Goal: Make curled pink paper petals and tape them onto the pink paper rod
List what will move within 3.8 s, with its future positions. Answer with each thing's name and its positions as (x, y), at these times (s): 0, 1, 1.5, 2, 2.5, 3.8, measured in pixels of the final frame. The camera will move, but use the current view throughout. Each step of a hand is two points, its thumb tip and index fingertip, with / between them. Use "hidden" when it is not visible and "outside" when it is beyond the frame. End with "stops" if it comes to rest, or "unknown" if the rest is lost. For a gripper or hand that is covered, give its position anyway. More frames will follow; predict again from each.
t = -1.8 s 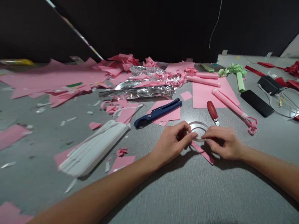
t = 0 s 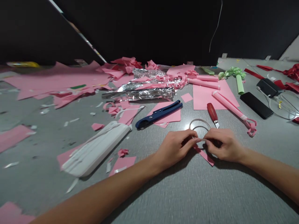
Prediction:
thin tape roll: (200, 129) (198, 129) (203, 126) (204, 125) (203, 127) (210, 130)
left hand: (199, 139)/(197, 143) (196, 134)/(196, 136) (200, 135)/(201, 135) (198, 134)/(201, 133) (198, 136)/(201, 137) (180, 118)/(182, 119)
right hand: (207, 141)/(205, 146) (207, 141)/(198, 140) (202, 137)/(199, 139) (202, 137)/(196, 136) (202, 135)/(201, 138) (204, 144)/(201, 143)

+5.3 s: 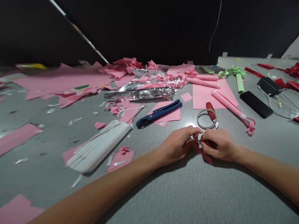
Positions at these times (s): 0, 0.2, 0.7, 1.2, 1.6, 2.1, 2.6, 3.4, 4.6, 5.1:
narrow pink paper strip: (203, 154) (203, 154) (199, 145) (195, 136) (188, 137) (192, 128) (190, 128) (199, 145) (197, 135) (199, 137)
left hand: (195, 139)/(202, 135) (195, 138)/(199, 131) (198, 142)/(199, 145) (186, 136)/(198, 136) (191, 144)/(201, 142) (200, 137)/(200, 140) (194, 136)/(191, 143) (200, 142)/(200, 148) (192, 135)/(198, 135) (193, 139)/(199, 138)
right hand: (201, 142)/(201, 146) (205, 135)/(206, 140) (207, 132)/(209, 135) (203, 135)/(206, 138) (199, 139)/(205, 129) (203, 133)/(209, 123) (200, 152)/(202, 154) (206, 145)/(205, 149) (206, 139)/(209, 144) (204, 139)/(206, 145)

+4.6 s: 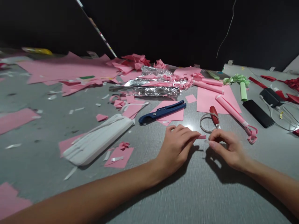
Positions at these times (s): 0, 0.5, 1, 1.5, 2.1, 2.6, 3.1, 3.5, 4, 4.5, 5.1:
narrow pink paper strip: (200, 138) (203, 140) (204, 141) (204, 142) (201, 145) (203, 142) (205, 152) (204, 155) (206, 156) (205, 153) (203, 156)
left hand: (195, 137)/(201, 138) (196, 141)/(202, 141) (196, 143)/(203, 142) (194, 143)/(202, 143) (200, 144)/(200, 145) (198, 143)/(201, 146) (208, 148)/(203, 153) (203, 145)/(200, 151) (201, 145)/(199, 153) (199, 144)/(201, 146) (199, 144)/(200, 149)
right hand: (209, 142)/(212, 148) (207, 142)/(209, 149) (206, 141)/(208, 147) (205, 141)/(210, 146) (204, 143)/(202, 148) (208, 141)/(203, 145) (202, 156)/(201, 158) (200, 151)/(201, 160) (200, 150)/(202, 158) (199, 147)/(198, 152) (200, 150)/(198, 157)

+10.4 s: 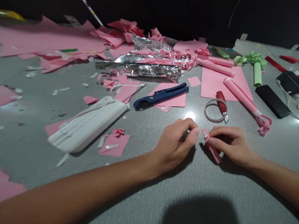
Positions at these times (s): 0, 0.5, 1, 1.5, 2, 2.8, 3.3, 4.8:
left hand: (196, 128)/(195, 139) (207, 139)/(204, 143) (204, 137)/(206, 146) (204, 138)/(206, 147) (204, 137)/(206, 141) (205, 137)/(206, 140) (206, 136)/(206, 140) (206, 137)/(208, 143)
right hand: (205, 140)/(206, 146) (203, 147)/(204, 149) (205, 145)/(207, 151) (202, 148)/(207, 152) (205, 142)/(206, 149) (203, 140)/(205, 148) (205, 141)/(203, 148) (206, 142)/(207, 150)

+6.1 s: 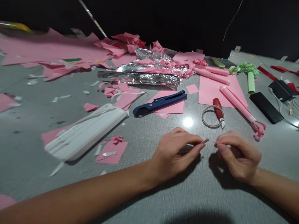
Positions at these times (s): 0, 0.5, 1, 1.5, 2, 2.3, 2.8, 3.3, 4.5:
narrow pink paper strip: (204, 142) (208, 169) (207, 157) (207, 152) stops
left hand: (204, 144)/(205, 145) (205, 152)/(210, 155) (206, 153)/(209, 157) (205, 160)/(208, 159) (205, 158)/(209, 159) (203, 161)/(210, 161) stops
right hand: (218, 145)/(215, 150) (210, 148)/(205, 151) (210, 148)/(205, 152) (212, 155)/(204, 158) (212, 155)/(206, 157) (212, 156)/(205, 157) (213, 158)/(204, 160) stops

